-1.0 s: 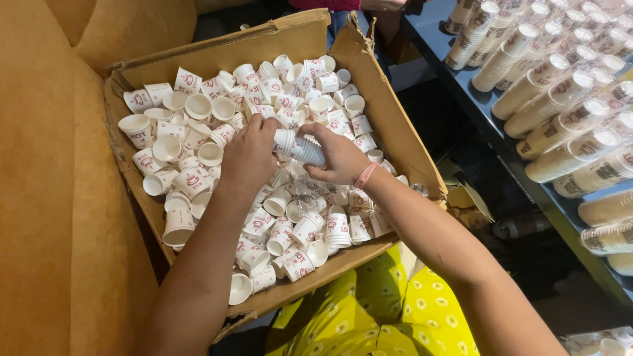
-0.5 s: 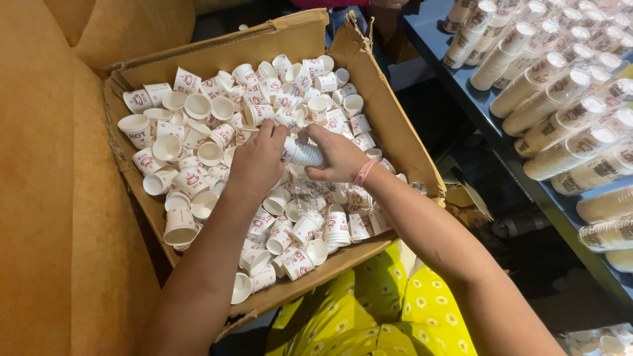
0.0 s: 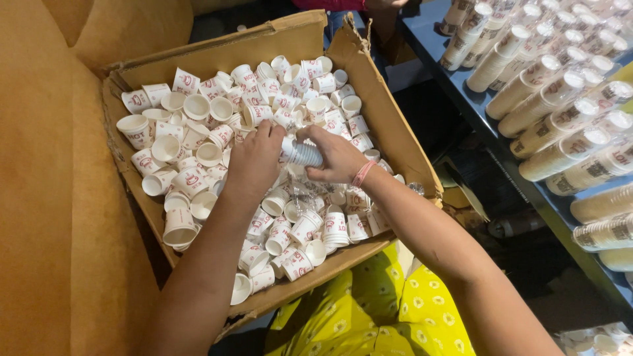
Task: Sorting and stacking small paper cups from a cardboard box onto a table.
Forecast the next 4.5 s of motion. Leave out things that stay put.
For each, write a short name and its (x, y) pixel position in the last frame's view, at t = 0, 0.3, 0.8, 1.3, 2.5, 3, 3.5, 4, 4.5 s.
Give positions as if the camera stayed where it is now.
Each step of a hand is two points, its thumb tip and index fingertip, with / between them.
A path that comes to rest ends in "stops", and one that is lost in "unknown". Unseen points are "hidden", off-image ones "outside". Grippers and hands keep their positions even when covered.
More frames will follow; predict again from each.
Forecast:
tall stack of white paper cups: (301, 153) (300, 155) (304, 157) (369, 109) (339, 135) (317, 158) (314, 170) (310, 152) (311, 150)
short stack of white paper cups: (307, 226) (307, 226) (307, 226) (307, 226) (316, 204) (294, 163) (300, 171) (289, 148) (294, 146)
left hand: (271, 154)/(277, 135) (273, 154)/(281, 135) (284, 165)/(292, 105) (300, 160)/(281, 93) (314, 216)/(328, 184) (300, 173)/(291, 131) (304, 182)/(300, 131) (306, 160)/(290, 126) (312, 158)/(297, 136)
right hand: (310, 174)/(300, 139) (309, 175)/(301, 141) (310, 175)/(302, 140) (367, 101)/(382, 96) (333, 145)/(347, 124) (316, 173)/(321, 146) (313, 184)/(305, 159) (314, 171)/(317, 140) (313, 166)/(318, 134)

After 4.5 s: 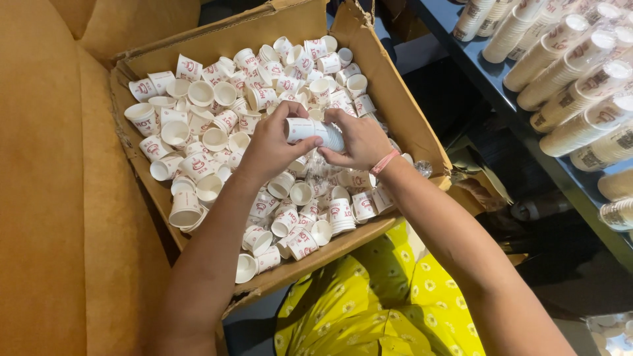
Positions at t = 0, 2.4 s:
tall stack of white paper cups: (318, 133) outside
right hand: (321, 150)/(326, 116) outside

